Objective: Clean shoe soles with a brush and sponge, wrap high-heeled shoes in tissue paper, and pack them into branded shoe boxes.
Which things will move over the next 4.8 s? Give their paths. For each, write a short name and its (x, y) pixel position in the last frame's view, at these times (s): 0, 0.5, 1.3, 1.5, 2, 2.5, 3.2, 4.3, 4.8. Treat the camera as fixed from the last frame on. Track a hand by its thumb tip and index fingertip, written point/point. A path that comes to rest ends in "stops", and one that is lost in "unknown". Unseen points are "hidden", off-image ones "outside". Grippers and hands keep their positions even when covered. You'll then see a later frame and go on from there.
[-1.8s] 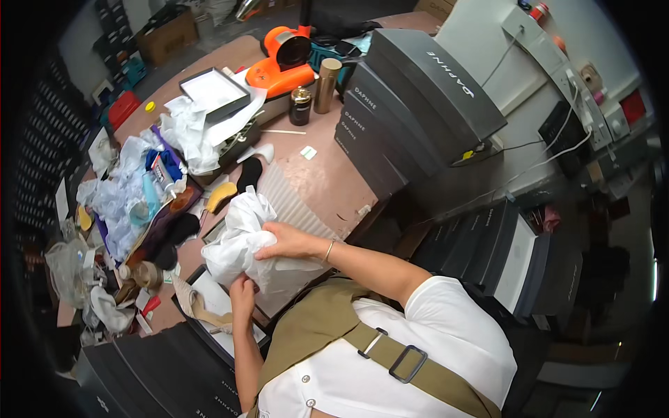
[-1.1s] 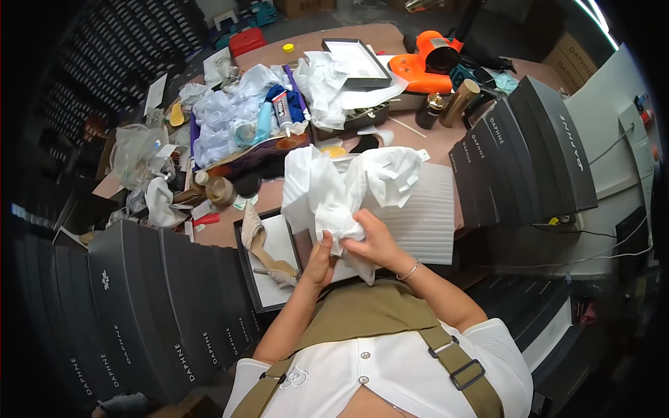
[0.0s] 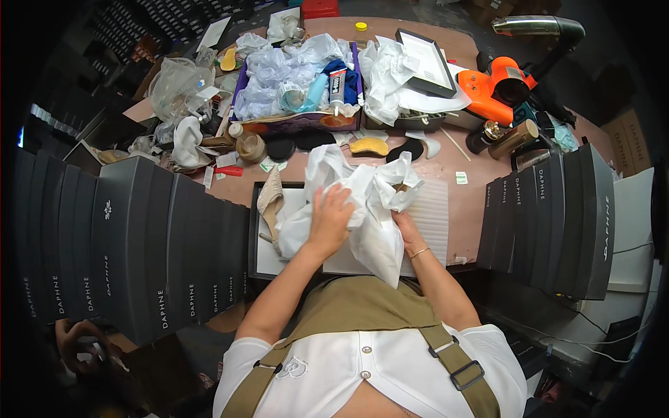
beige high-heeled shoe: (385, 225) (381, 192) (315, 205) (374, 202) (385, 184) (340, 232) (329, 246) (334, 251) (326, 253)
white tissue wrapping: (355, 204) (371, 181) (318, 220) (331, 227) (353, 213) (352, 192) stops
white paper toe stuffing: hidden hidden hidden hidden (370, 171) (325, 211) (315, 224) (327, 224) (318, 227)
left hand: (341, 216)/(345, 205) (357, 225)/(352, 201) (303, 228)/(312, 217) (295, 227)/(301, 230) (376, 240)/(378, 234) (307, 209)/(334, 202) (299, 229)/(327, 224) (308, 231)/(332, 224) (323, 234)/(336, 233)
right hand: (389, 208)/(381, 203) (387, 180)/(385, 173) (365, 225)/(363, 184) (376, 212)/(373, 187) (397, 218)/(419, 195) (334, 223)/(337, 210) (318, 227)/(323, 222) (326, 224)/(333, 229) (344, 242)/(332, 230)

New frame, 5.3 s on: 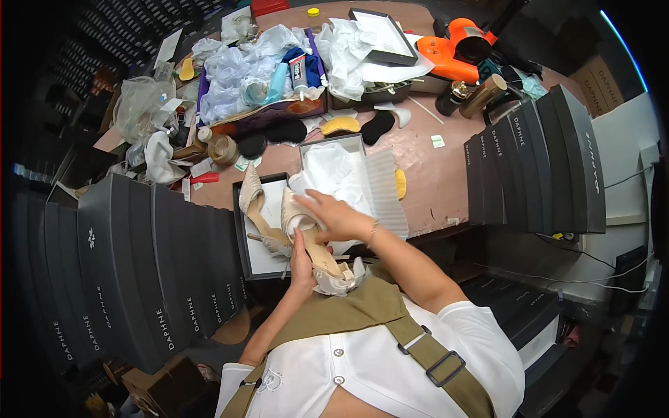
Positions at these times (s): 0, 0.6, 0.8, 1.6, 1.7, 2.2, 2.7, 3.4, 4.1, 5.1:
beige high-heeled shoe: (314, 242) (319, 238) (327, 240) (345, 207) (344, 200) (341, 185) (346, 206) (330, 173) stops
beige high-heeled shoe: (259, 214) (259, 214) (259, 214) (262, 217) (264, 214) (251, 229) (288, 224) (346, 227) (297, 235) (271, 236)
yellow sponge pad: (400, 184) (400, 184) (400, 184) (400, 184) (400, 184) (400, 184) (400, 184) (397, 183) (309, 231) (295, 186)
white paper toe stuffing: (301, 223) (324, 213) (308, 214) (332, 194) (335, 192) (339, 180) hidden hidden hidden hidden
left hand: (296, 229)/(318, 230) (291, 225)/(322, 225) (299, 220)/(329, 223) (260, 217)/(247, 213) (261, 215)/(254, 209) (270, 236)/(284, 219) (316, 257)/(327, 246) (323, 216)/(335, 203) (280, 210)/(305, 203) (243, 229)/(278, 208)
right hand: (319, 218)/(308, 196) (329, 222)/(325, 206) (313, 225)/(314, 210) (346, 200)/(349, 194) (344, 217)/(354, 209) (356, 227)/(353, 192) (369, 242)/(348, 228) (385, 167)/(393, 157) (323, 218)/(311, 211) (287, 172)/(284, 165)

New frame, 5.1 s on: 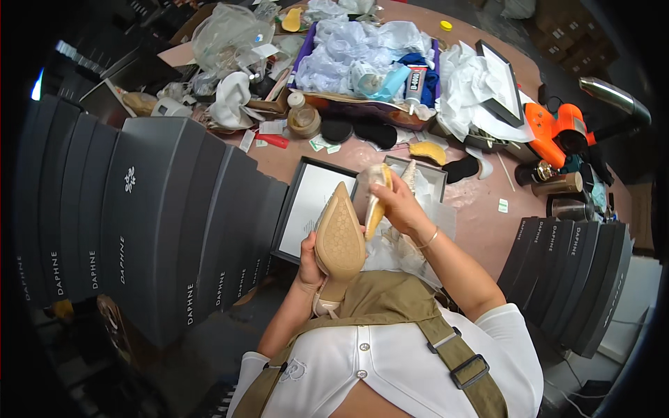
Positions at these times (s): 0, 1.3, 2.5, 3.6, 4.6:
beige high-heeled shoe: (409, 183) (409, 183) (409, 183) (409, 183) (415, 200)
beige high-heeled shoe: (339, 249) (317, 248) (346, 252) (359, 263) (331, 206)
yellow sponge pad: (376, 203) (385, 115) (353, 250) (373, 215) (448, 258)
left hand: (309, 227)/(349, 216) (300, 233)/(332, 222) (331, 222)/(357, 219) (329, 226)/(365, 228) (370, 196)/(394, 199)
right hand: (373, 185)/(370, 173) (386, 100)/(395, 90) (366, 238)/(363, 228) (374, 257)/(376, 250) (427, 248)/(423, 247)

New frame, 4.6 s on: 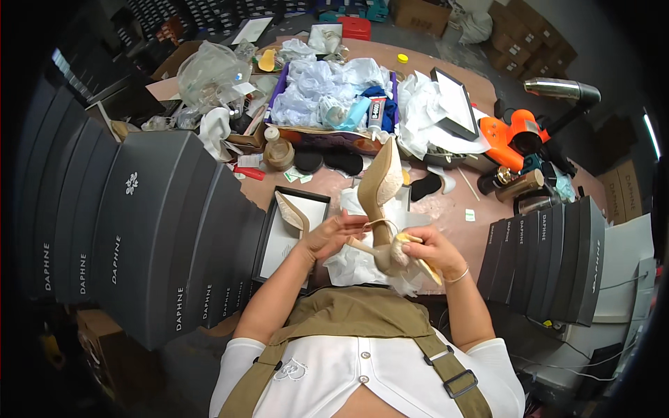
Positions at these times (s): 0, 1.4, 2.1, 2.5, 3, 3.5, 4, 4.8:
beige high-heeled shoe: (383, 209) (349, 257) (352, 239) (336, 244) (334, 231) (334, 216) (389, 225) (389, 225)
beige high-heeled shoe: (296, 217) (296, 217) (296, 217) (296, 217) (296, 217) (296, 217) (297, 230) (317, 224)
yellow sponge pad: (420, 259) (356, 212) (375, 220) (385, 224) (358, 286) (446, 243) (446, 248) (404, 262)
left hand: (343, 209)/(364, 214) (357, 286)/(363, 282) (356, 282)/(359, 284) (331, 242)/(355, 260) (336, 227)/(353, 242) (350, 234)/(364, 237) (309, 244)/(293, 238) (322, 254)/(322, 241)
right hand: (398, 249)/(395, 250) (362, 245)/(360, 235) (347, 254)/(347, 244) (377, 204)/(381, 201) (377, 295)/(373, 283) (447, 226)/(450, 225) (445, 232)/(446, 232) (408, 271)/(408, 263)

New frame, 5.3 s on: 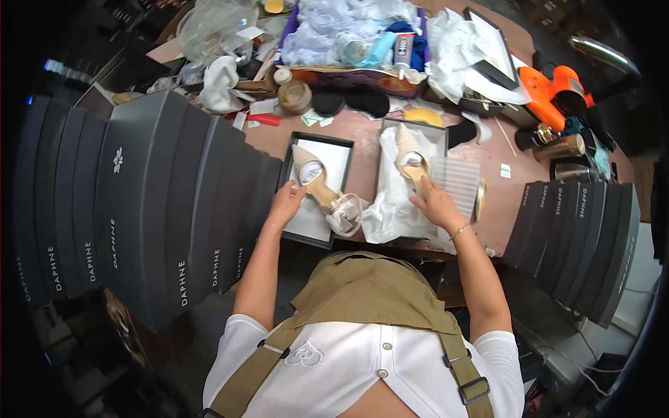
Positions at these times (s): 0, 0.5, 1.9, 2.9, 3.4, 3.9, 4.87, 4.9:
beige high-heeled shoe: (414, 169) (416, 174) (401, 180) (391, 235) (388, 237) (387, 234) stops
beige high-heeled shoe: (323, 191) (315, 179) (307, 183) stops
white paper toe stuffing: (413, 160) (412, 158) (398, 160) (385, 209) (382, 211) stops
left hand: (307, 187)/(302, 186) (315, 190)/(322, 187) (291, 179)/(295, 177) (367, 175)/(394, 180) (370, 170)/(399, 179) stops
right hand: (413, 200)/(425, 177) (421, 191)/(442, 163) (415, 199)/(426, 177) (393, 219)/(399, 212) (392, 206)/(388, 198) (389, 209)/(387, 203) stops

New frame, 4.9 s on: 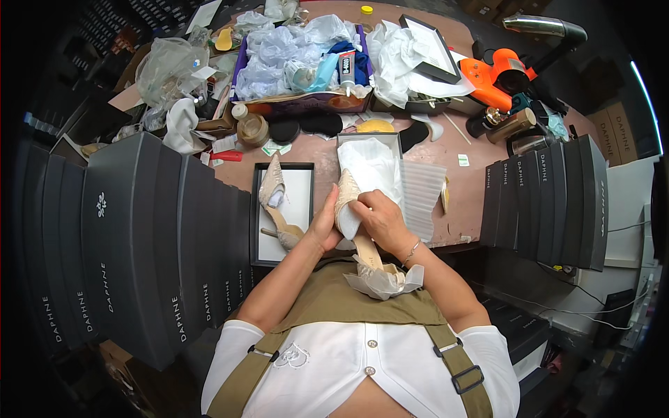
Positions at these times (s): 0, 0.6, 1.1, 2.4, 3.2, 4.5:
beige high-heeled shoe: (363, 238) (359, 240) (359, 236) (426, 195) (445, 209) (439, 233)
white tissue wrapping: (371, 169) (371, 169) (371, 169) (370, 201) (367, 187) (399, 166)
ribbed white foam sheet: (422, 196) (422, 196) (422, 196) (422, 196) (449, 175) (463, 202)
left hand: (332, 185)/(358, 187) (332, 188)/(359, 192) (329, 185)/(355, 185) (369, 154)/(370, 148) (313, 172)/(301, 171) (379, 211)/(377, 179)
right hand: (358, 223)/(353, 209) (359, 223)/(353, 209) (350, 215)/(349, 179) (452, 255)/(435, 233) (494, 257)/(459, 232) (480, 253)/(450, 236)

